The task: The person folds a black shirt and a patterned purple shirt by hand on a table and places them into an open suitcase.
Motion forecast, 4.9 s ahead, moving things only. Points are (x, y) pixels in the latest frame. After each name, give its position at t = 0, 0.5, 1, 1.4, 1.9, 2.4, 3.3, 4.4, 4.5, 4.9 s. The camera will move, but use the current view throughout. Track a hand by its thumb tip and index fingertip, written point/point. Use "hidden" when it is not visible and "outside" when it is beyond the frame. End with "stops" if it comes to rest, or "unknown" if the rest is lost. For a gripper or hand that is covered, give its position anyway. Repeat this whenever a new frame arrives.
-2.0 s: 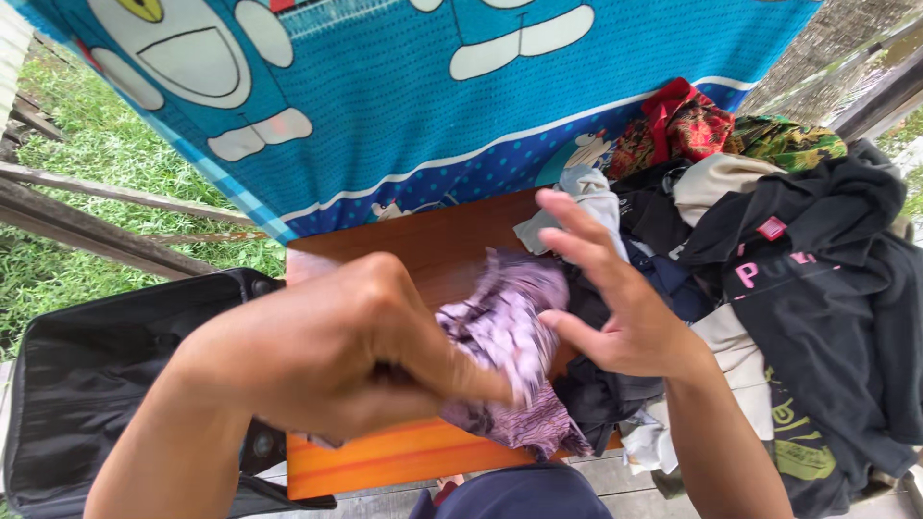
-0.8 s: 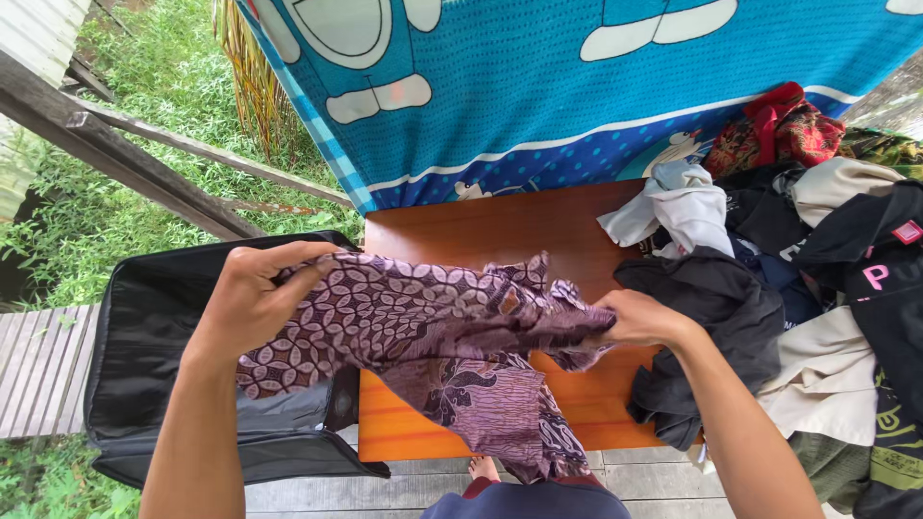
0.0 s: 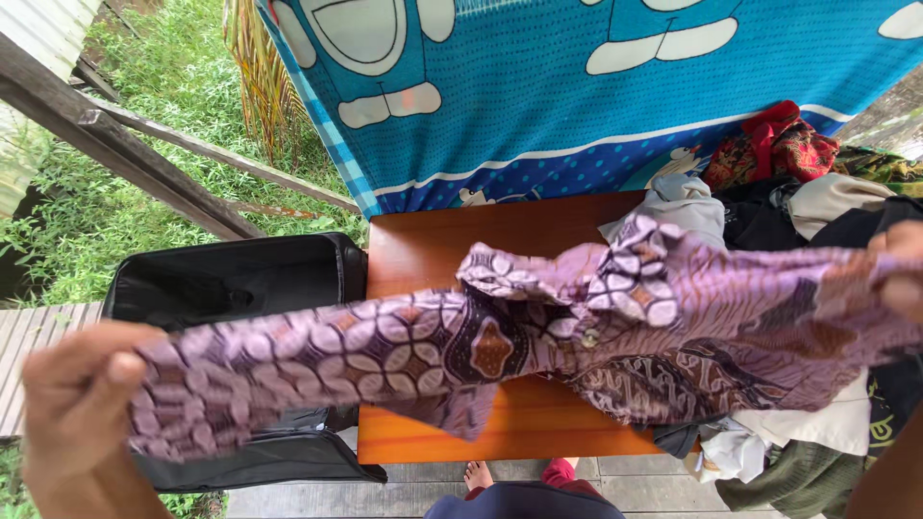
purple patterned shirt: (548, 346) (529, 326) (506, 342) (495, 328) (494, 349) (498, 343) (494, 330) (497, 321) stops
left hand: (122, 366)/(144, 348) (142, 274)/(149, 266) (356, 244)/(354, 242) (435, 328)/(425, 299) (452, 414)/(431, 384) (445, 316)/(433, 294) (485, 265)/(469, 241) (488, 258)/(471, 229) (489, 257)/(471, 228) (602, 267)/(589, 268)
right hand: (701, 276)/(712, 267) (795, 184)/(810, 172) (594, 224)/(598, 216) (543, 314)/(549, 282) (541, 416)/(555, 381) (557, 297)/(561, 272) (511, 275)/(525, 245) (602, 278)/(638, 267) (606, 276)/(638, 267) (584, 284)/(596, 262)

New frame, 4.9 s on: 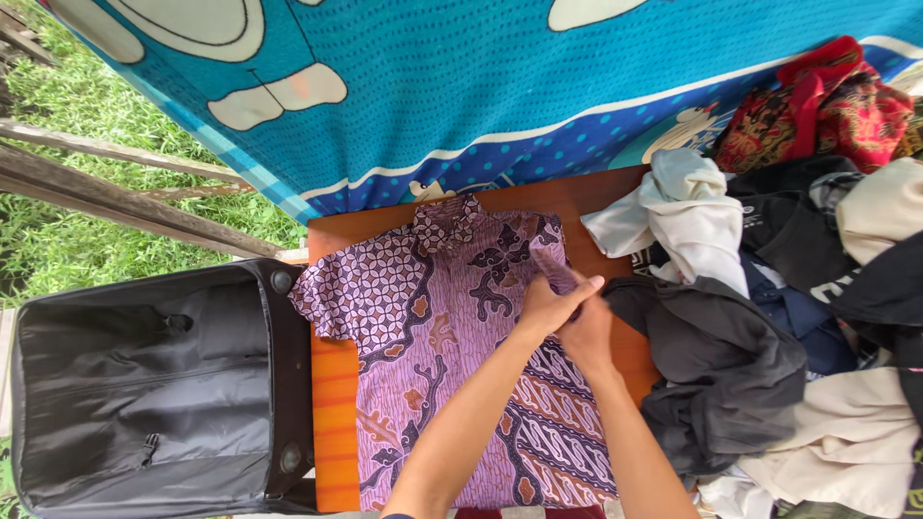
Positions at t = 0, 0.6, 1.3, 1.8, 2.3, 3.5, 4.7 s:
purple patterned shirt: (461, 353) (459, 357) (447, 367) (441, 371) (451, 368) (444, 359) (431, 362)
left hand: (580, 281)/(568, 279) (557, 252)/(542, 247) (435, 270)/(437, 263) (433, 269)/(437, 261) (424, 266)/(404, 249) (504, 276)/(490, 234) (404, 277)/(393, 277)
right hand: (560, 303)/(573, 275) (583, 469)/(600, 434) (535, 518)/(546, 492) outside/(518, 516) outside/(500, 511) (475, 386)/(510, 359) (466, 349)/(476, 311)

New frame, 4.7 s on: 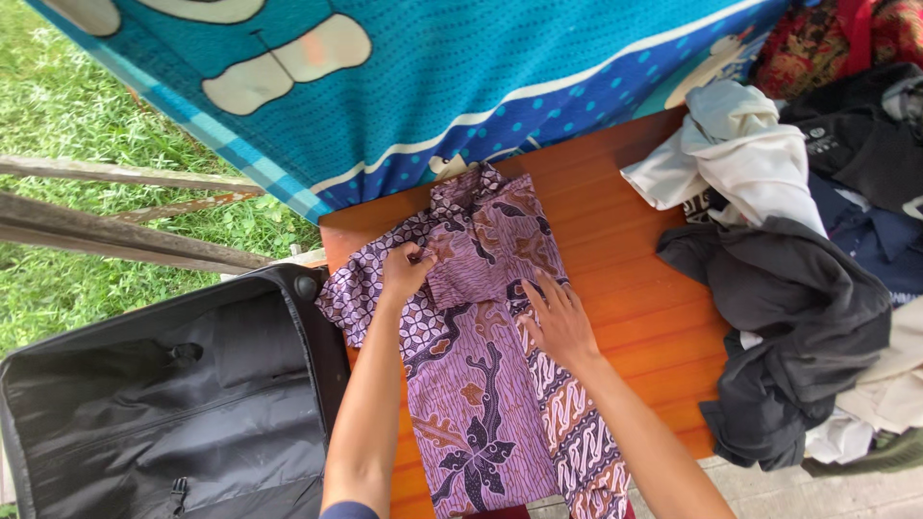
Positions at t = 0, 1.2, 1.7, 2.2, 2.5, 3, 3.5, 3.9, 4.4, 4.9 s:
purple patterned shirt: (483, 343) (468, 333) (475, 330) (465, 329) (468, 328) (494, 313) (497, 320) (502, 321) (509, 316) (508, 324)
left hand: (434, 258)/(421, 260) (523, 272)/(513, 221) (526, 270)/(515, 243) (529, 276)/(495, 242) (530, 275)/(497, 241) (564, 249)/(530, 214) (568, 243)/(535, 208) (566, 238)/(531, 207) (608, 300)/(594, 256) (604, 302)/(586, 259)
right hand: (522, 324)/(528, 281) (529, 258)/(518, 211) (536, 244)/(529, 212) (506, 244)/(500, 211) (525, 266)/(525, 233) (565, 386)/(581, 347) (591, 456)/(595, 425) (611, 485)/(614, 457) (617, 485)/(622, 472) (649, 518)/(618, 508)

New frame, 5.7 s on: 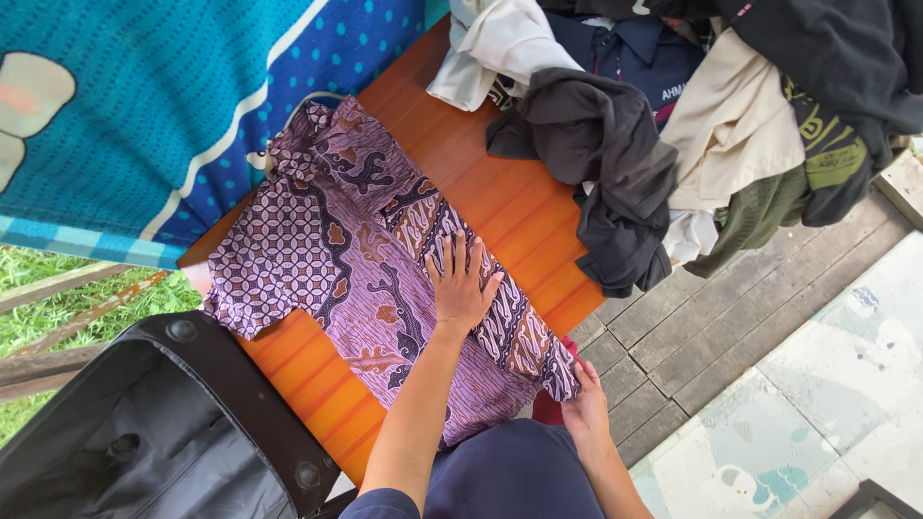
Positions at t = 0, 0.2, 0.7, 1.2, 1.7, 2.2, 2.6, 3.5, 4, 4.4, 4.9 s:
purple patterned shirt: (397, 274) (397, 274) (395, 272) (395, 273) (395, 269) (387, 269) (403, 265) (394, 266) (414, 261) (416, 270) (406, 259)
left hand: (499, 274)/(476, 239) (499, 276)/(477, 240) (498, 278)/(476, 241) (489, 284)/(474, 244) (488, 282)/(472, 242) (440, 235)/(415, 195) (280, 309)/(261, 313) (337, 248)/(318, 233) (392, 324)/(360, 326) (434, 426)/(432, 431) (451, 423)/(436, 424)
right hand: (581, 367)/(581, 358) (589, 370)/(577, 355) (595, 376)/(603, 367) (479, 344)/(495, 308) (484, 344)/(515, 307) (483, 323)/(505, 282) (500, 328)/(524, 286) (334, 256)/(338, 221) (349, 232)/(348, 186) (374, 235)/(345, 184) (302, 195)/(275, 190)

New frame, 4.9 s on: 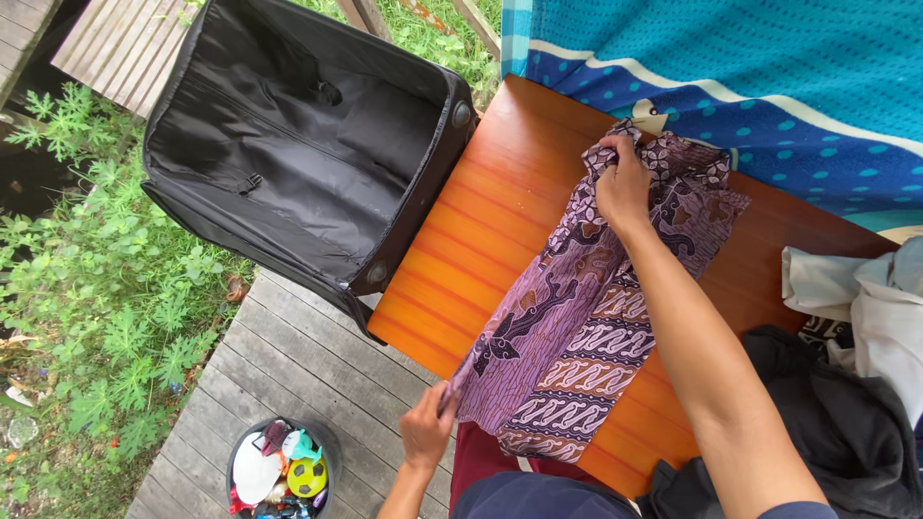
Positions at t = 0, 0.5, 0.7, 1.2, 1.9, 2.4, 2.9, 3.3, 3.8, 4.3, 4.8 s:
left hand: (452, 395)/(446, 382) (475, 440)/(485, 410) (469, 443)/(482, 413) (475, 451)/(486, 426) (490, 462)/(509, 435) (547, 362)/(554, 343) (600, 270)/(601, 241) (633, 225)/(639, 190) (617, 229)/(630, 183) (607, 168)/(613, 168) (630, 193)/(643, 178)
right hand: (617, 167)/(611, 140) (613, 164)/(639, 139) (637, 179)/(655, 179) (684, 189)/(675, 196) (722, 228)/(724, 251) (708, 244)/(709, 257) (704, 258)/(694, 270) (703, 265)/(691, 279) (633, 236)/(653, 221) (603, 257)/(621, 231) (618, 263)/(631, 231)

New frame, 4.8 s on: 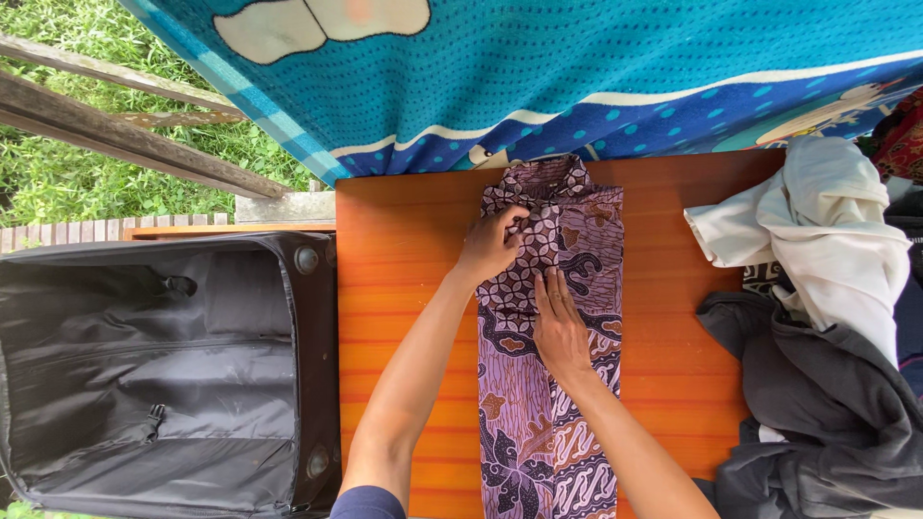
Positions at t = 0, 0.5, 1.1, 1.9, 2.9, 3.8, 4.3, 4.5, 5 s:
purple patterned shirt: (548, 339) (547, 338) (546, 338) (550, 345) (548, 352) (549, 378) (554, 400) (553, 398) (556, 391)
left hand: (523, 237)/(527, 214) (537, 239)/(544, 217) (554, 256)/(564, 222) (538, 428)/(531, 393) outside outside outside outside outside
right hand: (548, 310)/(542, 275) (521, 319)/(545, 279) (530, 426)/(538, 381) (529, 512)/(552, 455) outside/(601, 505) outside outside outside outside

